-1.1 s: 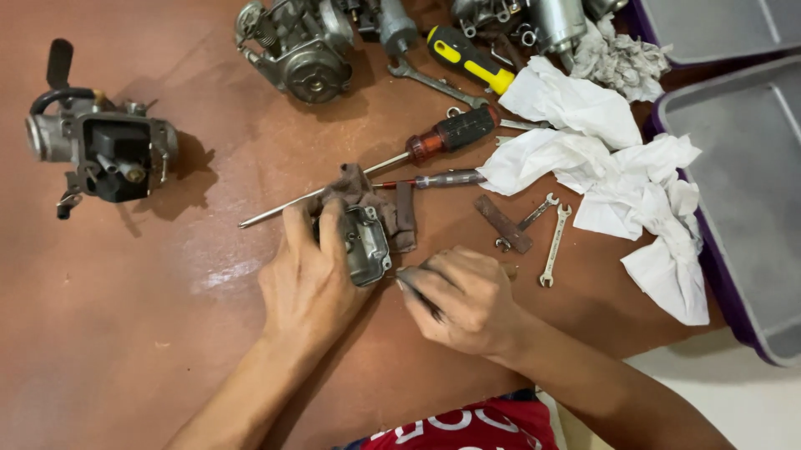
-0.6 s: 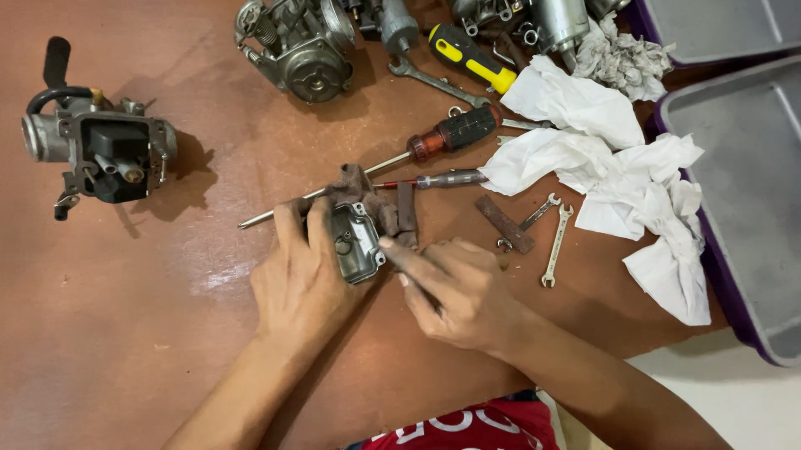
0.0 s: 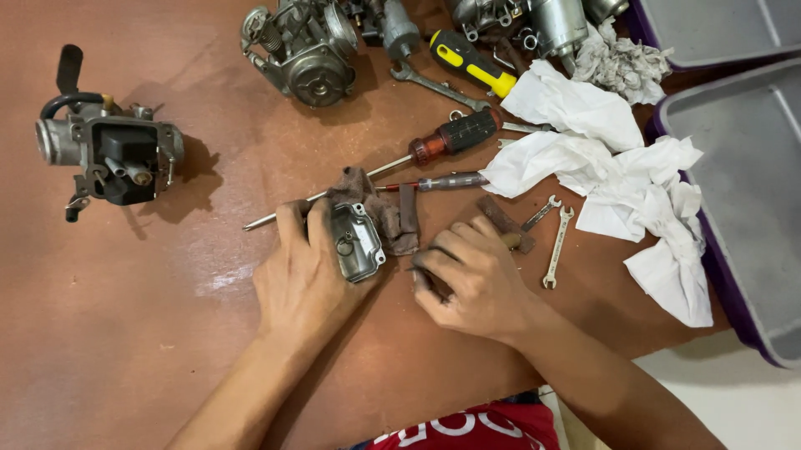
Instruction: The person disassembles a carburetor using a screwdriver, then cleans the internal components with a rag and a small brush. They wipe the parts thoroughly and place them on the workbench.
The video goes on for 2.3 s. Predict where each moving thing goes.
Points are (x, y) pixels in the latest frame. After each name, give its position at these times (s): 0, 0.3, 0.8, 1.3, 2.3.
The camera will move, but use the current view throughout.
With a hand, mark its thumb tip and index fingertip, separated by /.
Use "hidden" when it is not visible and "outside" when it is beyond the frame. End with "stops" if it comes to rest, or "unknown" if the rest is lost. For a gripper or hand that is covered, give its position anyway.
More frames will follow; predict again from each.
dark folded sandpaper piece: (433, 281) (439, 245) (419, 217) hidden hidden
brown sandpaper strip: (408, 209) (408, 209) (403, 208) (435, 200) (412, 227)
left hand: (373, 273)/(320, 206) (372, 271)/(320, 204) (369, 274)/(320, 209) (376, 278)/(319, 206) (385, 288)/(331, 205)
right hand: (411, 268)/(422, 265) (424, 226)/(416, 214) (398, 214)/(405, 189) (415, 206)/(411, 190) (399, 230)/(395, 227)

